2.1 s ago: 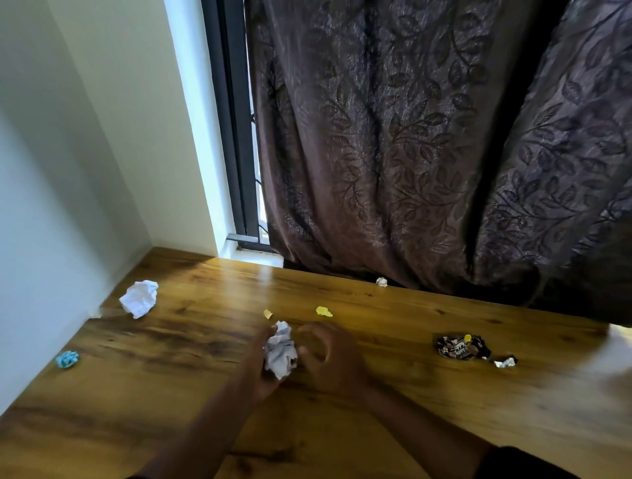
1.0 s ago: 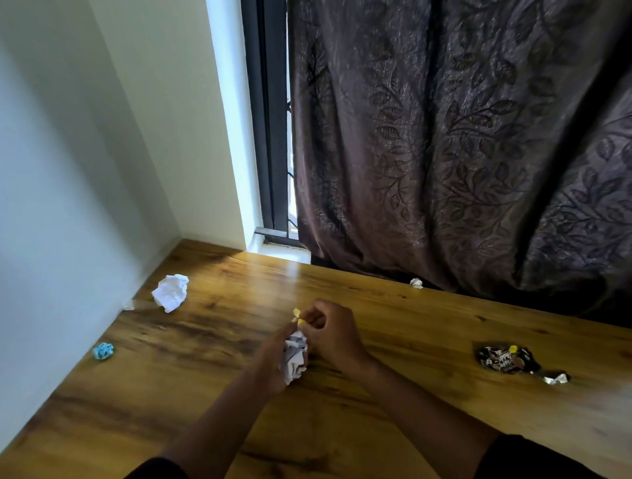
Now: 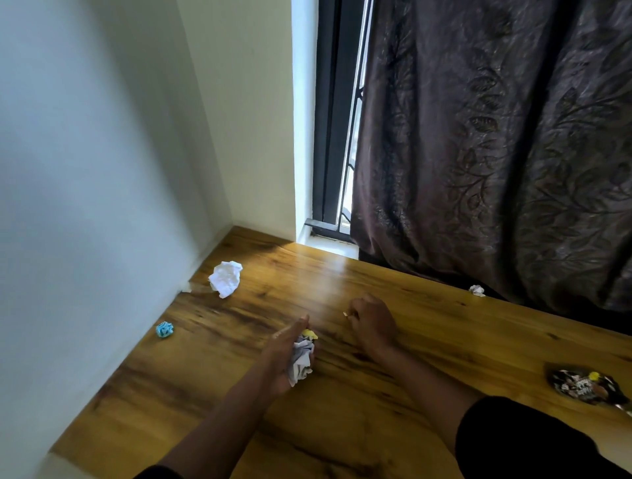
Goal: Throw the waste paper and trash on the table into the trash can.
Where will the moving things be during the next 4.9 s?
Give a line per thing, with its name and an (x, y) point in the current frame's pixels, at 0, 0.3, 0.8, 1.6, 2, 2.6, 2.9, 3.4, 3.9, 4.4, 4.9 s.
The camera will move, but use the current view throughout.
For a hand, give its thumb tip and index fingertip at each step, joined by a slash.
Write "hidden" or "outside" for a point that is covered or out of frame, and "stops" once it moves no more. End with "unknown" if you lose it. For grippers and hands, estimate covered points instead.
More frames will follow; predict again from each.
crumpled grey-white paper wad: (301, 360) (304, 353) (327, 348) (339, 335) (334, 336) (332, 338) (335, 341) (305, 352) (257, 369) (204, 386) (197, 387)
crumpled yellow paper scrap: (310, 335) (311, 327) (326, 321) (350, 311) (347, 312) (342, 315) (344, 318) (302, 322) (255, 330) hidden hidden
tiny yellow paper scrap: (346, 314) (319, 307) hidden hidden hidden hidden hidden hidden hidden hidden hidden
small white paper ball: (477, 290) (477, 290) (477, 290) (477, 290) (477, 290) (457, 277) (408, 292) (308, 322) (259, 344) hidden hidden
left hand: (312, 322)/(307, 344) (306, 315)/(314, 334) (331, 308)/(341, 327) (347, 300)/(351, 314) (344, 301)/(348, 316) (339, 305)/(342, 320) (344, 306)/(345, 325) (306, 300)/(314, 324) (258, 333)/(265, 342) (208, 343)/(206, 360) (195, 342)/(212, 351)
right hand: (353, 315)/(349, 314) (323, 308)/(321, 308) (339, 321)/(327, 317) (446, 294)/(466, 292) (442, 294)/(465, 286) (432, 288)/(452, 276) (376, 304)/(373, 302) (310, 326)/(317, 325) (270, 335)/(255, 337) (256, 324)/(252, 326) (190, 359)/(182, 360)

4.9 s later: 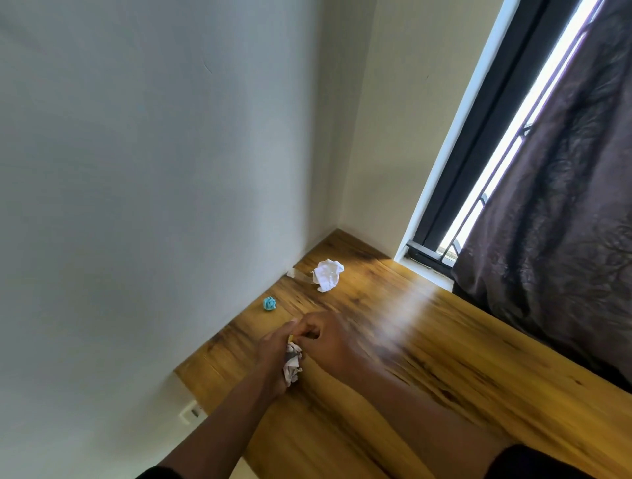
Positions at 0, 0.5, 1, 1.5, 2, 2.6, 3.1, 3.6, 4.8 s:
crumpled grey-white paper wad: (292, 364) (280, 364) (261, 368) (248, 371) (275, 359) (281, 349) (274, 339) (287, 342) hidden
crumpled blue paper ball: (270, 303) (270, 303) (270, 303) (281, 315) (274, 334) (273, 326) (273, 319) (285, 321) hidden
large crumpled white paper: (328, 275) (328, 275) (328, 275) (328, 275) (328, 275) (328, 275) (328, 275) (326, 286) (496, 393)
left hand: (300, 323)/(309, 336) (278, 311)/(293, 326) (257, 318)/(265, 340) (248, 316)/(255, 333) (270, 311)/(287, 324) (270, 290)/(291, 319) (269, 291)/(274, 311) (286, 299)/(294, 312) (496, 364)/(527, 398)
right hand: (297, 338)/(291, 336) (278, 337)/(272, 330) (285, 311)/(278, 293) (278, 316)/(267, 313) (272, 334)/(267, 323) (274, 326)/(284, 295) (296, 299)/(304, 276) (328, 285)/(321, 274) (506, 402)/(514, 370)

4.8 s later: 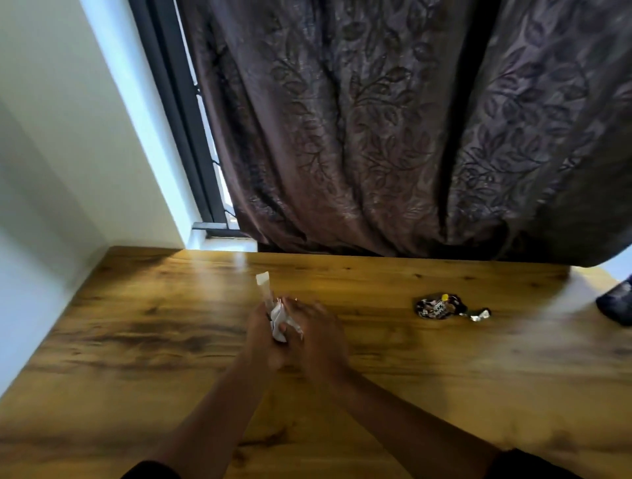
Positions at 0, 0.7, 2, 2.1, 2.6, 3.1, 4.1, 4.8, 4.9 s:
large crumpled white paper: (280, 319) (363, 339) (411, 360) (410, 363) (435, 425) outside outside outside outside
dark brown snack wrapper: (440, 306) (440, 306) (424, 307) (431, 324) (428, 382) outside outside outside outside
left hand: (274, 296)/(295, 309) (364, 307)/(369, 320) (413, 319)/(423, 334) (409, 320)/(422, 331) (441, 369)/(470, 394) outside outside outside outside
right hand: (283, 322)/(284, 293) (405, 318)/(400, 292) (449, 326)/(452, 303) (461, 339)/(463, 318) (496, 441)/(462, 416) outside outside outside outside

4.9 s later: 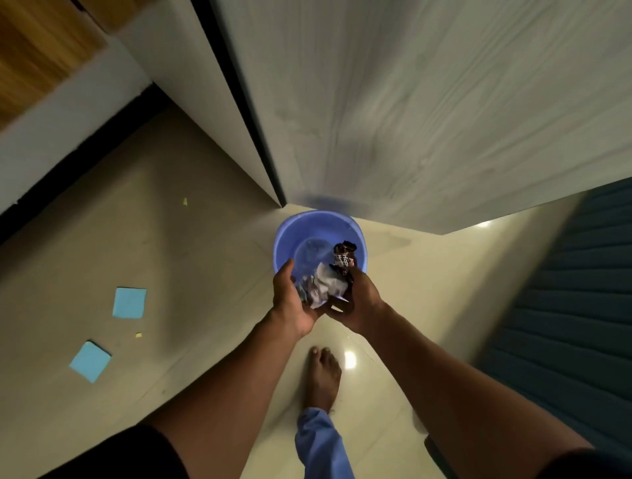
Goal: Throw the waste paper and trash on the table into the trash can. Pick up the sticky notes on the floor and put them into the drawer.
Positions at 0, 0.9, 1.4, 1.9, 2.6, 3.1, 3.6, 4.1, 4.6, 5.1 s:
crumpled grey-white paper wad: (310, 291) (288, 274) hidden hidden hidden hidden hidden hidden hidden hidden
large crumpled white paper: (330, 281) (319, 266) (319, 266) hidden hidden hidden hidden hidden hidden hidden
blue sticky note: (90, 361) (90, 361) (90, 361) (90, 361) (90, 361) (91, 365) (102, 391) (115, 468) (144, 452) (137, 467)
blue sticky note: (129, 302) (129, 302) (129, 302) (129, 302) (129, 302) (129, 302) (129, 302) (129, 302) (136, 308) (150, 304)
left hand: (297, 263)/(314, 271) (234, 304)/(255, 304) (92, 441)/(123, 423) outside outside outside outside (101, 472)/(118, 456) (129, 454)/(144, 444) (123, 471)/(140, 459)
right hand: (339, 265)/(328, 272) (281, 293)/(274, 303) (123, 411)/(134, 410) outside (79, 400)/(77, 385) (100, 373)/(72, 352) (102, 389)/(93, 384) (109, 467)/(98, 461) (137, 316)/(104, 320) (137, 315)/(128, 308)

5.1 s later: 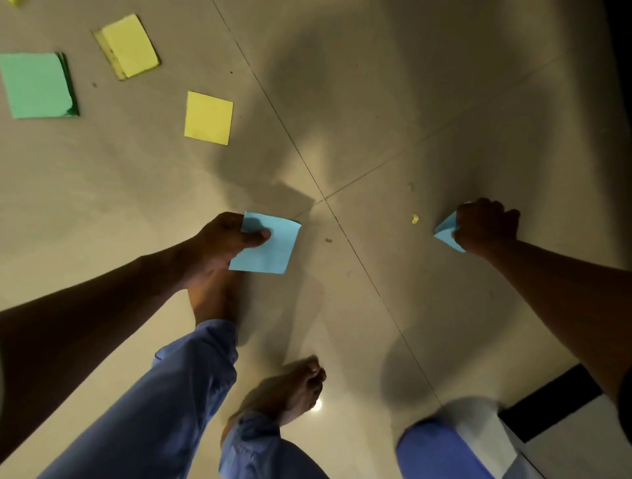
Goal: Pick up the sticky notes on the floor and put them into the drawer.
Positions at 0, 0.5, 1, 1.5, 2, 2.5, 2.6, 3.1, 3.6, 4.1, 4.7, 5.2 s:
blue sticky note: (267, 243) (228, 251) (112, 201) (79, 189) (46, 188) (3, 199) outside (6, 225) outside hidden hidden hidden
blue sticky note: (450, 232) (330, 248) (177, 196) (140, 198) (101, 183) (58, 189) (54, 194) (57, 209) (27, 203) outside hidden hidden
green sticky note pad: (38, 85) (38, 85) (38, 85) (38, 85) (38, 85) (38, 85) (38, 85) (43, 103) outside outside (7, 184) outside
left hand: (277, 240)/(271, 237) (215, 240)/(224, 236) (79, 201)/(110, 186) (77, 194)/(94, 178) (55, 182)/(74, 176) (4, 185)/(14, 176) outside/(9, 179) (1, 205)/(9, 196) outside outside outside/(10, 176) outside
right hand: (456, 232)/(467, 216) (333, 243)/(352, 233) (133, 221)/(174, 195) (117, 187)/(150, 169) (82, 166)/(104, 165) (46, 98)/(53, 68) (39, 86)/(40, 47) (58, 91)/(47, 58) (17, 102)/(0, 87) outside outside outside

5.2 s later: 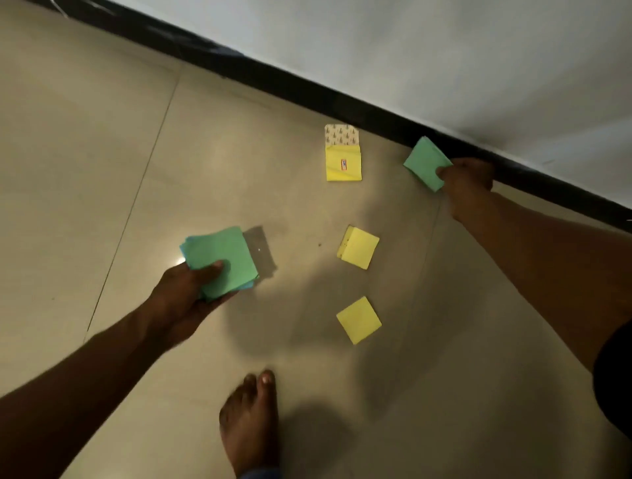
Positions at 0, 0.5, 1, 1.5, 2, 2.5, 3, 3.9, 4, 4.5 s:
green sticky note pad: (221, 261) (263, 283) (296, 285) hidden hidden hidden hidden hidden hidden hidden
green sticky note pad: (429, 163) (357, 231) (351, 295) (326, 297) (290, 302) (272, 295) (267, 270) (285, 255) (284, 259) (278, 263)
yellow sticky note: (358, 320) (358, 320) (358, 320) (358, 320) (360, 328) (347, 320) (325, 275) (290, 282) (289, 286) (287, 290)
yellow sticky note with dirty edge: (357, 247) (357, 247) (357, 247) (357, 247) (357, 247) (357, 247) (357, 247) (357, 247) (354, 252) (353, 264)
left hand: (223, 266)/(224, 248) (264, 294)/(273, 268) (348, 289)/(339, 273) (339, 296)/(326, 277) (296, 300)/(295, 291) (279, 290)/(279, 289) (274, 259)/(275, 266) (299, 272)/(294, 276) (299, 275)/(293, 277) (293, 276)/(288, 279)
right hand: (435, 171)/(443, 164) (392, 241)/(384, 241) (380, 284)/(383, 264) (382, 299)/(383, 279) (356, 336)/(384, 314) (367, 313)/(362, 310) (344, 267)/(343, 260) (363, 265)/(376, 235) (363, 272)/(374, 238) (363, 266)/(364, 264)

